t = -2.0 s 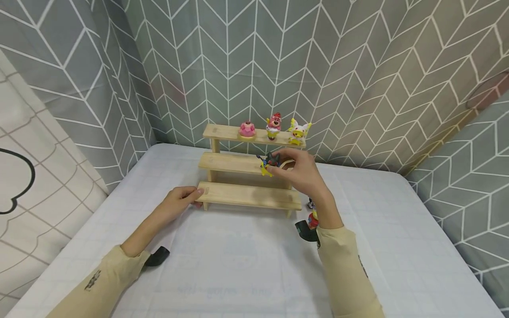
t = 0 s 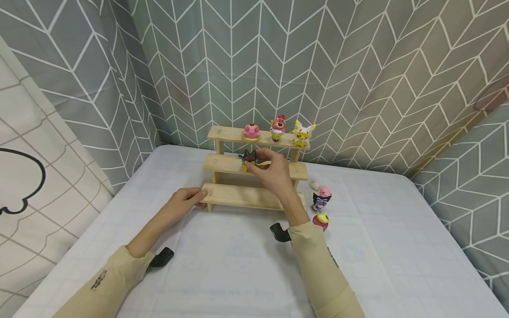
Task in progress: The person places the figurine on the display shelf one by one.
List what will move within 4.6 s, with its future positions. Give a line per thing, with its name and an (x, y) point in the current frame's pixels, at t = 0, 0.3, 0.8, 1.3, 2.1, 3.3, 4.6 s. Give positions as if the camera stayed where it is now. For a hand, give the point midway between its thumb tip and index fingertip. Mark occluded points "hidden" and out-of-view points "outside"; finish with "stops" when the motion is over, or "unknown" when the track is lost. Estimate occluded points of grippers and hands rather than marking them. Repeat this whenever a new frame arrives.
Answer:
right hand: (247, 159) (249, 160) (256, 159) (265, 159) (298, 167) (375, 178) (347, 197)

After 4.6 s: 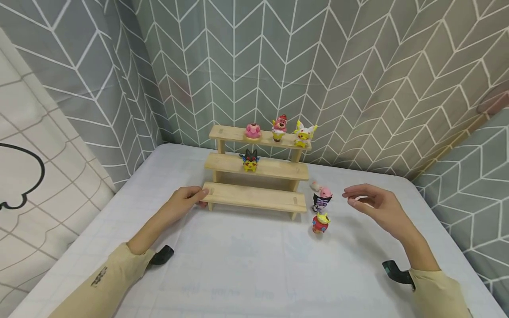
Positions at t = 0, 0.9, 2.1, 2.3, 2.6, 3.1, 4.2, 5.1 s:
green alien figurine in red outfit: (321, 223) (320, 222) (334, 209) (342, 204) (364, 195) (380, 190) (361, 181) (328, 172)
right hand: (348, 198) (318, 223) (331, 210) (340, 204) (363, 196) (382, 191) (360, 180) (326, 172)

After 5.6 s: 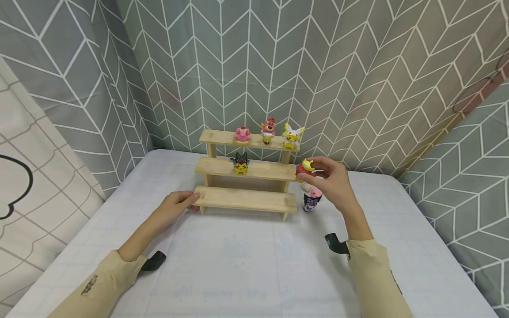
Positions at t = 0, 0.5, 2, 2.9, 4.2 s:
green alien figurine in red outfit: (305, 170) (289, 163) (266, 162) stops
right hand: (303, 169) (286, 163) (265, 162) (293, 166) (319, 186)

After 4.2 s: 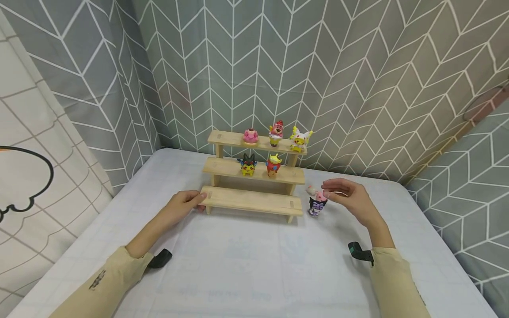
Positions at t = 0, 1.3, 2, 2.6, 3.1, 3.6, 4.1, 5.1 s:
black and purple Kuromi figurine: (317, 207) (320, 203) (338, 187) (327, 177) (311, 172) (302, 169) (296, 169) (296, 171)
right hand: (326, 190) (315, 203) (333, 188) (323, 178) (306, 172) (297, 169) (291, 169) (327, 173)

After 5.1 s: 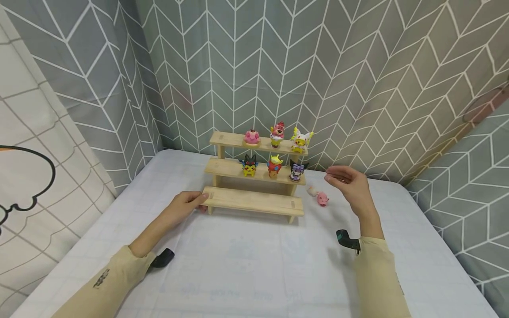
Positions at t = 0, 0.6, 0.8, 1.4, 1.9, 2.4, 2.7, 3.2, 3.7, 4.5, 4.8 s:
pink pig figurine: (322, 199) (322, 199) (322, 199) (323, 199) (327, 188) (327, 176) (322, 165) (297, 165) (271, 173) (254, 189) (254, 197)
right hand: (328, 174) (329, 184) (327, 191) (324, 199) (328, 188) (328, 175) (324, 165) (298, 166) (269, 176) (252, 191) (252, 199)

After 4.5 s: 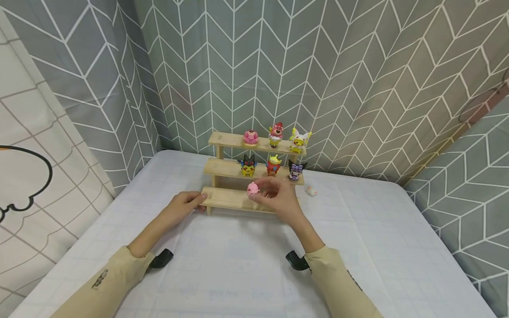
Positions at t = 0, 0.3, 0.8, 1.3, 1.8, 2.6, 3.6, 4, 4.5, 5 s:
right hand: (251, 191) (251, 199) (251, 200) (260, 189) (287, 170) (320, 166) (317, 190) stops

